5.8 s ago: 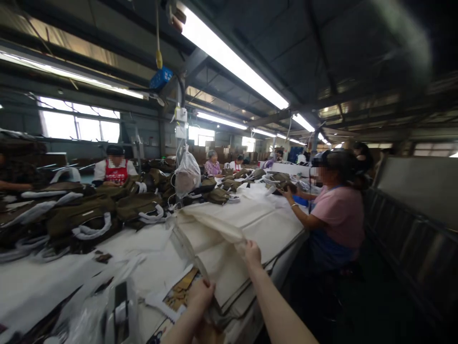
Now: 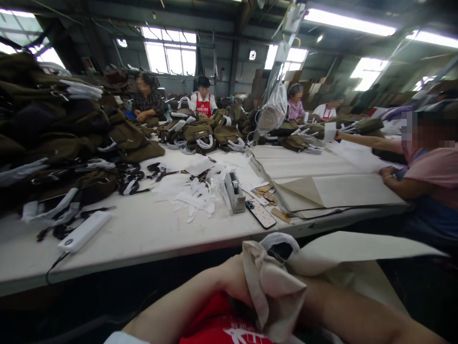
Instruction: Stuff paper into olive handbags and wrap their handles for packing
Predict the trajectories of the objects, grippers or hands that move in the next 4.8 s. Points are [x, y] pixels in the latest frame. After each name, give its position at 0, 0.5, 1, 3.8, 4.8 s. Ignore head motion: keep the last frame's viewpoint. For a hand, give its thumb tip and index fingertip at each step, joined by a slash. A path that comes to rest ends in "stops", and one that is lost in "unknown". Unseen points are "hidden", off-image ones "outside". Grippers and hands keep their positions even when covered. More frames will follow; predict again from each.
olive handbag with white-wrapped handles: [279, 263] [264, 278] [262, 287] [275, 301] [249, 299]
sheet of beige stuffing paper: [322, 272] [314, 267] [311, 254] [287, 279] [251, 278]
left hand: [264, 308]/[270, 269] [250, 278]/[247, 270] [240, 262]/[239, 248] [270, 294]/[280, 263] [284, 313]/[285, 277]

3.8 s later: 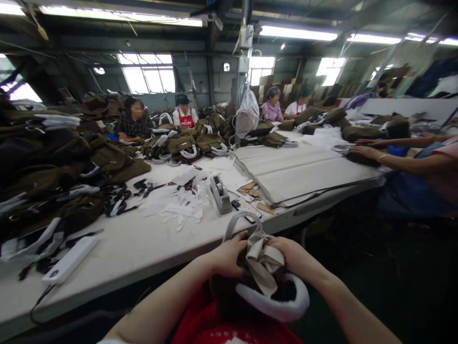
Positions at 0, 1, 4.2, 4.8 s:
olive handbag with white-wrapped handles: [254, 285] [231, 288] [237, 265] [247, 271]
sheet of beige stuffing paper: [263, 263] [232, 269] [237, 258] [239, 260]
left hand: [250, 279]/[258, 250] [262, 293]/[261, 261] [227, 282]/[232, 283] [231, 278]/[230, 283]
right hand: [268, 259]/[262, 258] [242, 255]/[234, 249] [243, 259]/[242, 250] unknown

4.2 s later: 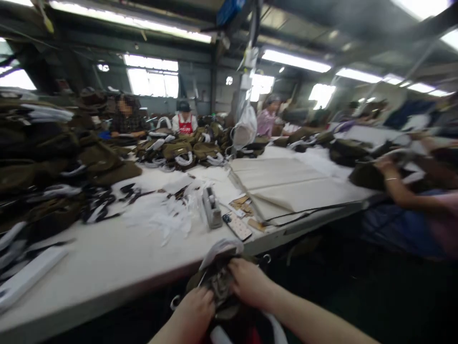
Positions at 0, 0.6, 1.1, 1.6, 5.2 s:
olive handbag with white-wrapped handles: [222, 291] [232, 301] [221, 300] [147, 242] [153, 244]
sheet of beige stuffing paper: [222, 284] [224, 287] [212, 282] [134, 228] hidden
left hand: [209, 313]/[214, 314] [213, 309]/[212, 315] [202, 313]/[198, 312] [103, 251]/[105, 239] [77, 243]/[76, 246]

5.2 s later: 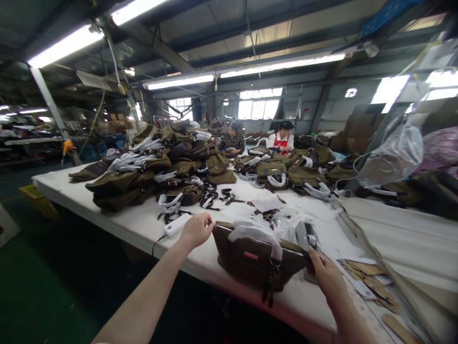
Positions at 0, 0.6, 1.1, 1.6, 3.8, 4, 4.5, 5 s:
olive handbag with white-wrapped handles: [256, 260] [252, 256] [256, 261] [271, 266] hidden [248, 247] [245, 252] [232, 261]
white serrated tie strip: hidden hidden hidden hidden hidden hidden [287, 309] [221, 255]
left hand: [213, 225]/[211, 227] [246, 222]/[247, 222] [257, 238]/[256, 208] [257, 224]/[248, 236] unknown
right hand: [308, 250]/[307, 261] [271, 231]/[269, 236] [274, 238]/[274, 223] [302, 280]/[303, 268] [282, 260]/[284, 259] [284, 256]/[283, 262] [290, 274]/[284, 276] [249, 239]/[247, 230]

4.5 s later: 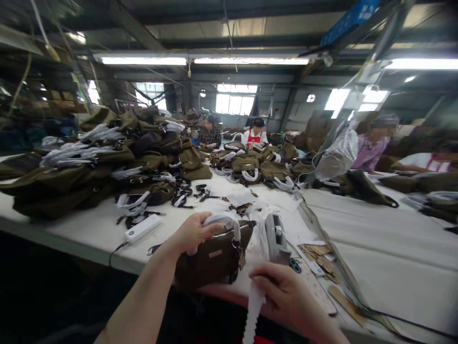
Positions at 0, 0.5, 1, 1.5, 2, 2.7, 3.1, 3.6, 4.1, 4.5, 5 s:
olive handbag with white-wrapped handles: [213, 256] [200, 265] [202, 271] [205, 272] [208, 273] [204, 274] [202, 283] [202, 265] [219, 257] stops
white serrated tie strip: [253, 311] [187, 263] [200, 239] [210, 220] [214, 217] [218, 225] [211, 216] [207, 210] [228, 229] [220, 199] [220, 199]
left hand: [222, 224]/[215, 230] [210, 238]/[201, 240] [211, 217]/[213, 222] [204, 207]/[209, 208] [216, 218]/[216, 215] [219, 234]/[217, 230] [216, 231]/[220, 215] [208, 211]/[215, 209] [227, 218]/[230, 207] [212, 252]/[210, 242] [233, 283]/[235, 275]
right hand: [258, 273]/[252, 275] [218, 240]/[216, 231] [224, 237]/[216, 228] [211, 217]/[213, 228] [217, 214]/[215, 218] [214, 206]/[222, 221] [209, 204]/[210, 216] [278, 227]/[272, 236] [285, 302]/[286, 317] [267, 300]/[265, 300] [270, 281]/[269, 277]

